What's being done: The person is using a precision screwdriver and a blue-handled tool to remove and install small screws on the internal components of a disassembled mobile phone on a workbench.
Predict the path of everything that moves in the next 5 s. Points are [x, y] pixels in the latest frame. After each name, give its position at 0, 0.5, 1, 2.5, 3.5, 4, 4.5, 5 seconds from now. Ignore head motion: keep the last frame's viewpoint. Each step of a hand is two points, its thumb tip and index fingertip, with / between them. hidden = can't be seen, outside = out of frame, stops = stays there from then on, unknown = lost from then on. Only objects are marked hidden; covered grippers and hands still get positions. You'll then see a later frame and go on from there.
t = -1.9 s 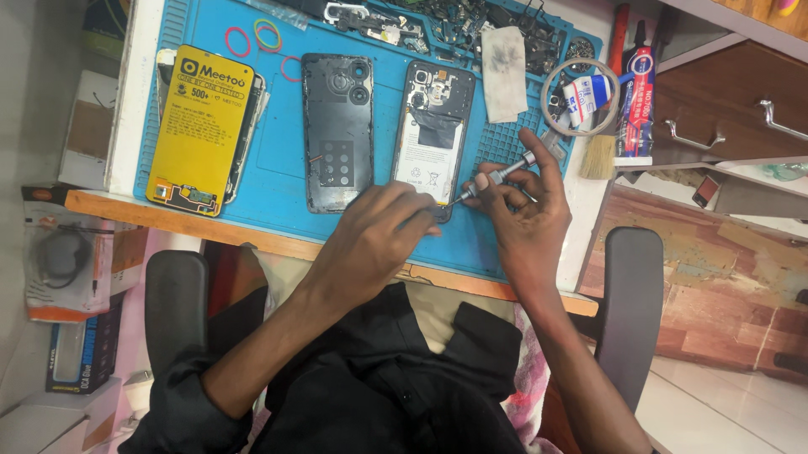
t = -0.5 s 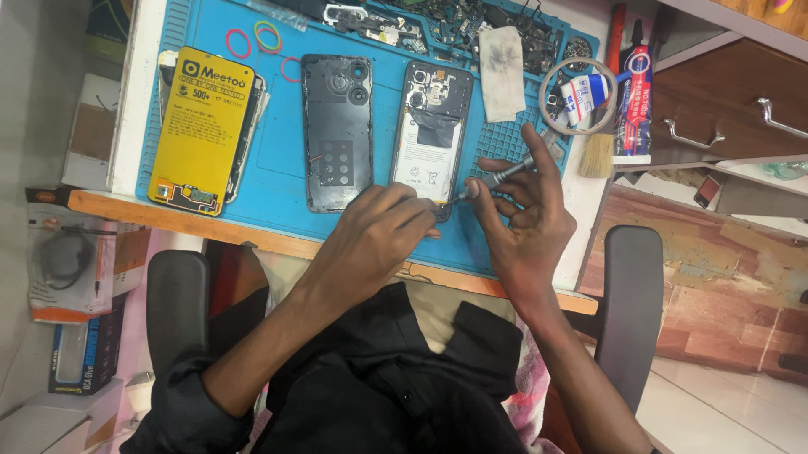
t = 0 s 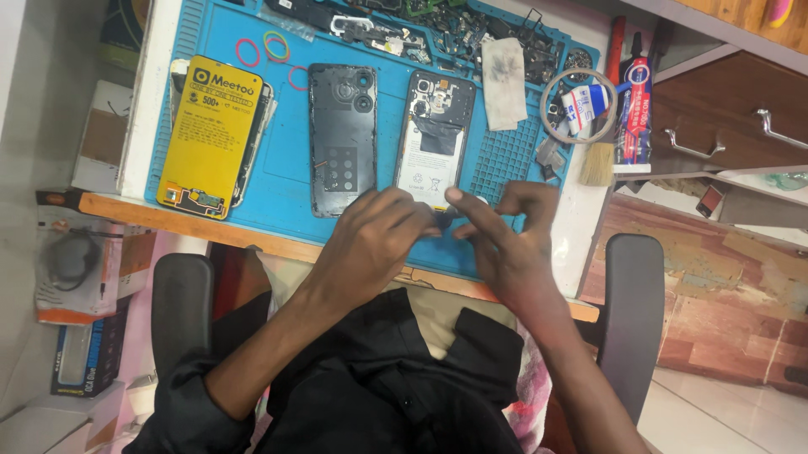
grey precision screwdriver: [457, 211] [451, 213] [445, 215] [488, 200] [493, 202] [471, 205] [456, 208] [484, 200]
left hand: [427, 237]/[426, 229] [423, 222]/[420, 214] [420, 221]/[419, 214] [423, 226]/[429, 221] [400, 197]/[409, 192] [408, 196]/[407, 190] stops
right hand: [482, 229]/[454, 194] [470, 234]/[450, 224] [480, 225]/[447, 218] [485, 206]/[535, 152] [485, 211]/[523, 157] [466, 214]/[499, 162] [455, 218]/[476, 170] [467, 207]/[512, 153]

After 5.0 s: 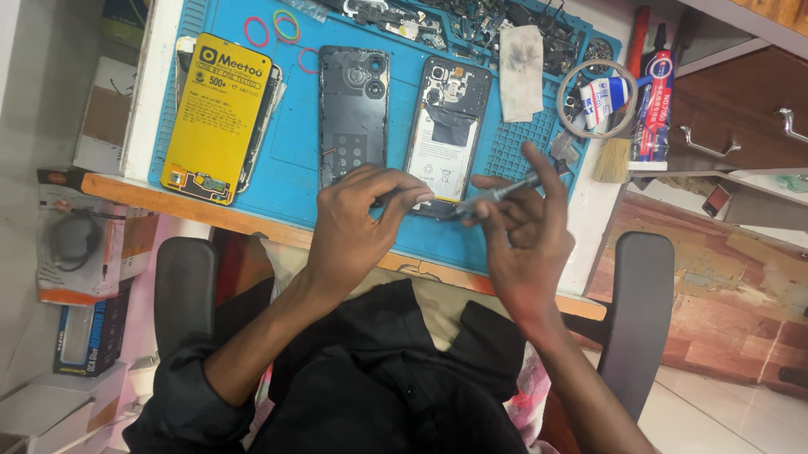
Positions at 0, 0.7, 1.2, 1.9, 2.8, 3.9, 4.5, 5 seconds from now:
grey precision screwdriver: [500, 195] [495, 176] [495, 175] [492, 180] [471, 198] [459, 206] [435, 209] [465, 202]
left hand: [422, 192]/[423, 187] [424, 194]/[425, 192] [421, 194]/[423, 190] [414, 194]/[418, 188] [419, 194]/[420, 190] [403, 186]/[405, 179] [405, 190]/[406, 183] [409, 196]/[409, 189]
right hand: [481, 201]/[532, 147] [471, 181]/[514, 130] [475, 182]/[519, 128] [468, 188]/[517, 135] [457, 204]/[490, 157] [452, 224]/[461, 194] [461, 217]/[446, 206] [469, 211]/[476, 171]

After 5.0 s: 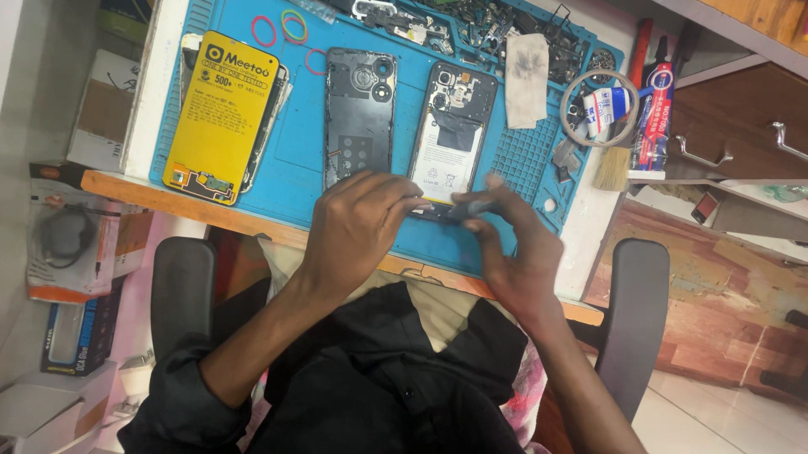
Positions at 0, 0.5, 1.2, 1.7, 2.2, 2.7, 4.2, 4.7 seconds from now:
grey precision screwdriver: [472, 208] [490, 194] [490, 189] [502, 187] [457, 176] [452, 175] hidden [415, 196]
left hand: [417, 201]/[417, 194] [429, 217]/[420, 211] [432, 216]/[420, 210] [421, 207]/[418, 201] [385, 173]/[380, 166] [391, 179]/[385, 174] stops
right hand: [475, 217]/[485, 179] [484, 206]/[542, 149] [484, 200]/[540, 146] [495, 198]/[557, 144] [450, 193]/[494, 127] [445, 189]/[489, 127] [425, 210]/[401, 191] [431, 207]/[416, 174]

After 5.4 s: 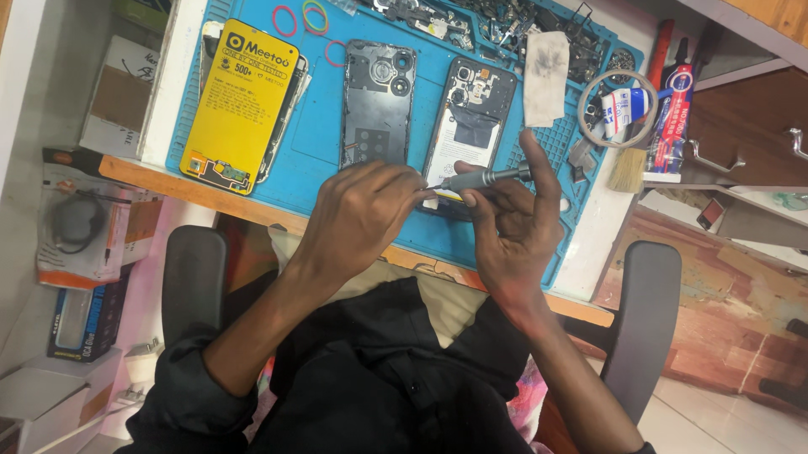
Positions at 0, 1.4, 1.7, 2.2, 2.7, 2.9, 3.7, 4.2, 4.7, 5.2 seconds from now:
grey precision screwdriver: [480, 179] [478, 185] [498, 187] [503, 181] [490, 190] [487, 189] [490, 185] [490, 185] [468, 203] [468, 204]
left hand: [424, 197]/[417, 187] [428, 200]/[421, 187] [425, 196]/[421, 185] [422, 191]/[411, 180] stops
right hand: [470, 192]/[533, 136] [470, 199]/[527, 147] [488, 201]/[555, 155] [496, 194]/[550, 136] [482, 202]/[524, 144] [483, 203]/[524, 144] [482, 200]/[525, 139] [482, 201]/[522, 140] [466, 214]/[466, 187] [488, 211]/[460, 187]

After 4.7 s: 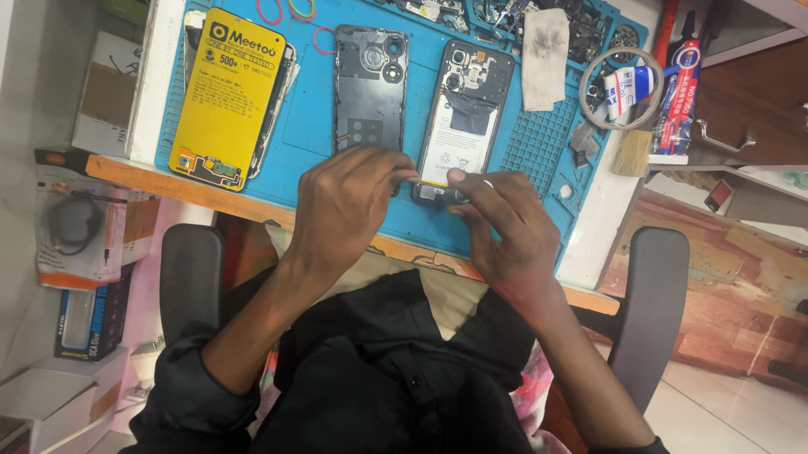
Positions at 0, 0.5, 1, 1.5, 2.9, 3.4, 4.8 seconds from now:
grey precision screwdriver: [463, 192] [464, 193] [457, 195] [528, 163] [510, 170] [495, 172] [499, 168]
left hand: [406, 174]/[406, 165] [411, 177]/[404, 166] [405, 177]/[412, 165] [434, 200]/[429, 189] [442, 215]/[441, 153] [435, 211]/[435, 172] [434, 211]/[433, 175]
right hand: [463, 204]/[460, 176] [486, 200]/[455, 176] [463, 201]/[458, 177] [520, 175]/[599, 127] [500, 184]/[557, 129] [489, 185]/[529, 127] [489, 181]/[538, 124]

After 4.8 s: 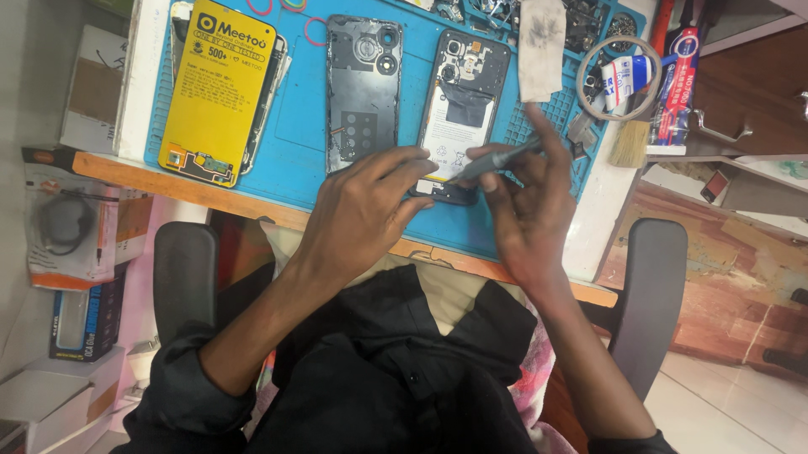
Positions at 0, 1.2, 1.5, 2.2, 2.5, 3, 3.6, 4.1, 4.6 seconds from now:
grey precision screwdriver: [495, 161] [498, 152] [497, 152] [453, 192] [455, 191] [456, 185] [458, 192] [420, 178] [458, 162]
black phone back cover: [362, 98] [362, 98] [362, 98] [362, 98] [362, 98] [360, 108] [358, 113] [354, 112] [351, 110]
left hand: [430, 206]/[428, 170] [429, 208]/[428, 183] [430, 206]/[429, 166] [431, 211]/[434, 155] [321, 108]/[303, 75] [368, 158]/[328, 125] [358, 149]/[337, 120] [374, 174]/[347, 109] [375, 174]/[345, 111]
right hand: [485, 175]/[534, 116] [480, 160]/[529, 105] [479, 162]/[532, 105] [463, 196]/[457, 180] [475, 198]/[464, 178] [485, 199]/[464, 186] [477, 198]/[458, 176] [415, 196]/[439, 132] [448, 175]/[502, 107]

